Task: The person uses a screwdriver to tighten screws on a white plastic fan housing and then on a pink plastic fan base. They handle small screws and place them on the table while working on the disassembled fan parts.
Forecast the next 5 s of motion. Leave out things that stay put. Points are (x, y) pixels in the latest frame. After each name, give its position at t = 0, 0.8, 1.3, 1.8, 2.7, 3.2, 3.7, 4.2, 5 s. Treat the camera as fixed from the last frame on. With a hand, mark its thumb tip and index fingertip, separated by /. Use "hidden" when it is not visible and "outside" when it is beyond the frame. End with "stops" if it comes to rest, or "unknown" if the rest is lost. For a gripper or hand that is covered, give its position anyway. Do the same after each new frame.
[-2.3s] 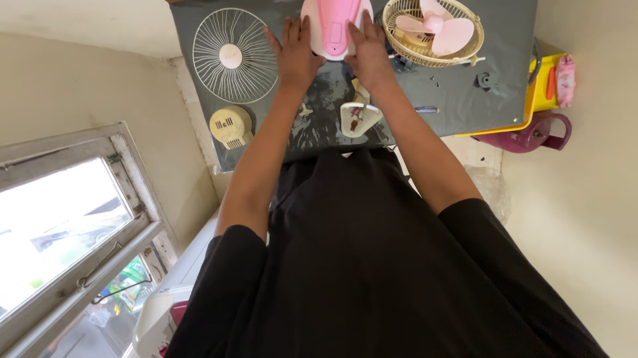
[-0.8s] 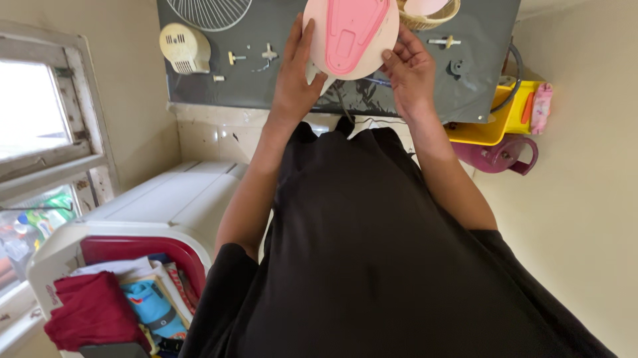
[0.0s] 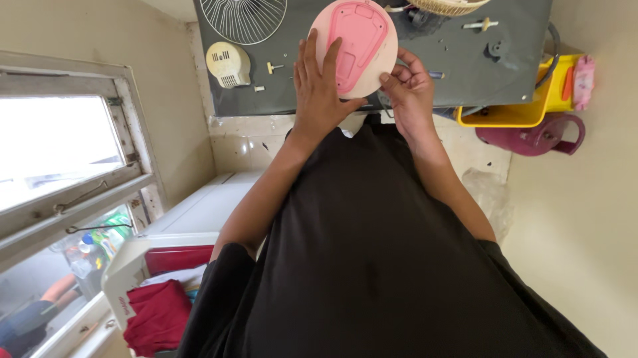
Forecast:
pink plastic fan base: (354, 48) (354, 56) (377, 47) (391, 52) (358, 78) (357, 70) (359, 67) (368, 62) (383, 52)
white plastic fan housing with neck: (364, 73) (364, 73) (364, 73) (364, 73) (364, 73) (364, 73) (373, 31) (377, 23) hidden
left hand: (364, 103)/(339, 40) (303, 68)/(341, 63) (315, 69)/(329, 69) (337, 66)/(335, 46) (335, 71)/(333, 63) (335, 61)/(332, 52) (334, 56)/(337, 46) (344, 52)/(349, 47) (369, 48)/(363, 38)
right hand: (384, 75)/(393, 49) (381, 67)/(387, 46) (407, 54)/(412, 40) (422, 51)/(429, 31) (381, 77)/(391, 53) (383, 67)/(388, 52) (382, 63)/(384, 52) (394, 51)/(391, 45) (417, 32)/(409, 30)

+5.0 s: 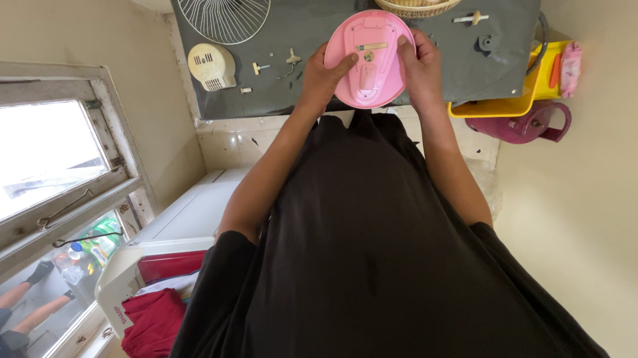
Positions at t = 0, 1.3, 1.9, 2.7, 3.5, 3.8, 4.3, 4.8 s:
pink plastic fan base: (369, 59) (374, 54) (367, 55) (360, 63) (357, 66) stops
white plastic fan housing with neck: hidden hidden hidden hidden (358, 33) (356, 35) (358, 34) (354, 21)
blue-handled screwdriver: (419, 71) (419, 71) (419, 71) (419, 71) (409, 70) (411, 73) (419, 67) (380, 72)
left hand: (355, 56)/(348, 44) (364, 69)/(358, 53) (357, 67)/(351, 54) (352, 76)/(341, 63) (348, 76)/(334, 51) (344, 78)/(326, 49) (337, 76)/(314, 46) (343, 80)/(349, 54)
right hand: (402, 39)/(394, 35) (396, 51)/(405, 27) (414, 50)/(412, 36) (401, 69)/(398, 62) (412, 82)/(412, 66) (414, 77)/(414, 67) (423, 74)/(426, 67) (381, 76)/(382, 65)

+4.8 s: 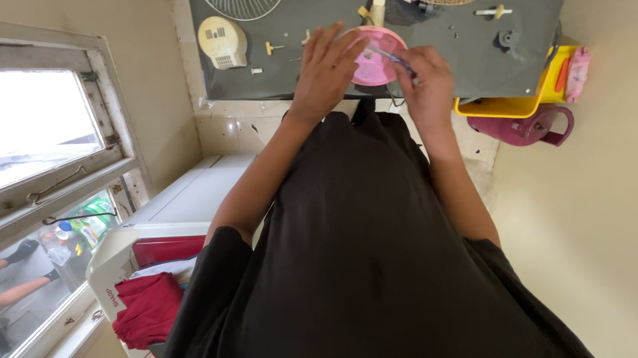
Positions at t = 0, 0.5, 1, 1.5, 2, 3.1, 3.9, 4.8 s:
blue-handled screwdriver: (395, 59) (339, 18) hidden hidden hidden outside (373, 19) (400, 61)
left hand: (354, 66)/(363, 39) (311, 15)/(309, 1) outside outside outside outside (307, 23)/(308, 13) (343, 70)/(346, 63)
right hand: (394, 64)/(397, 52) (358, 29)/(359, 14) outside outside outside outside (406, 5)/(401, 8) (422, 52)/(430, 46)

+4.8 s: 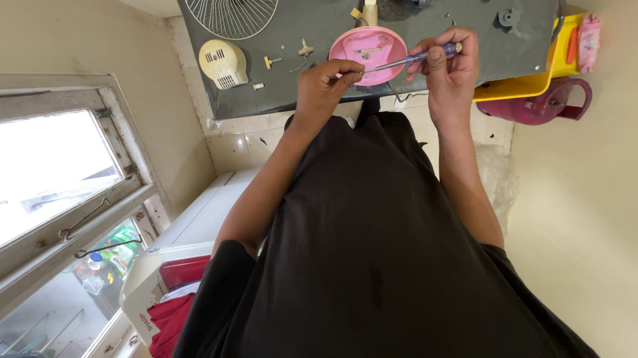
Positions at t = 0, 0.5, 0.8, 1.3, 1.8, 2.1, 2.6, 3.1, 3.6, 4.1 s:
blue-handled screwdriver: (414, 59) (412, 64) (407, 69) (396, 80) (388, 90) (391, 93) (390, 88) stops
small metal screw: (363, 73) (364, 74) (363, 73) (361, 66) (366, 68) (377, 64) (384, 54) (385, 51) stops
left hand: (358, 73)/(360, 67) (360, 79)/(360, 72) (358, 77)/(359, 72) (359, 72)/(358, 61) (360, 72)/(368, 67) (373, 65)/(376, 63) (382, 52)/(385, 58) (382, 50)/(383, 57) stops
right hand: (435, 47)/(441, 41) (427, 53)/(434, 51) (421, 65)/(424, 62) (403, 88)/(404, 76) (392, 102)/(397, 93) (392, 105)/(399, 100) (385, 98)/(396, 94) (382, 93)/(390, 93) (383, 90)/(391, 90) (384, 87)/(393, 90)

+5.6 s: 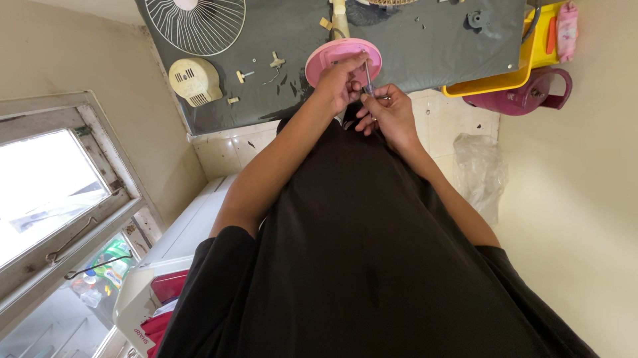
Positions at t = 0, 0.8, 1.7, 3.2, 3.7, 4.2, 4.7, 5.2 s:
right hand: (366, 97)/(372, 97) (374, 92)/(366, 97) (366, 98)/(367, 97) (372, 93)/(364, 96) (372, 92)/(368, 93) (373, 90)/(366, 95) (376, 88)/(364, 95) (370, 92)/(365, 91)

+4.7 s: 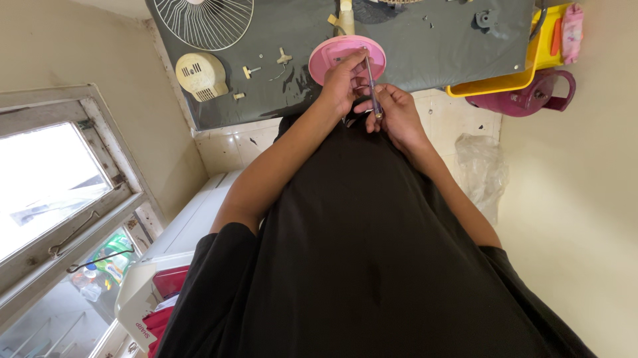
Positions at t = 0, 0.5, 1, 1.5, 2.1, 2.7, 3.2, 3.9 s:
right hand: (380, 87)/(367, 94) (374, 91)/(369, 90) (377, 87)/(361, 92) (373, 90)/(361, 96) (370, 98)/(374, 95) (369, 95)/(368, 105) (370, 100)/(366, 98) (371, 103)/(384, 89)

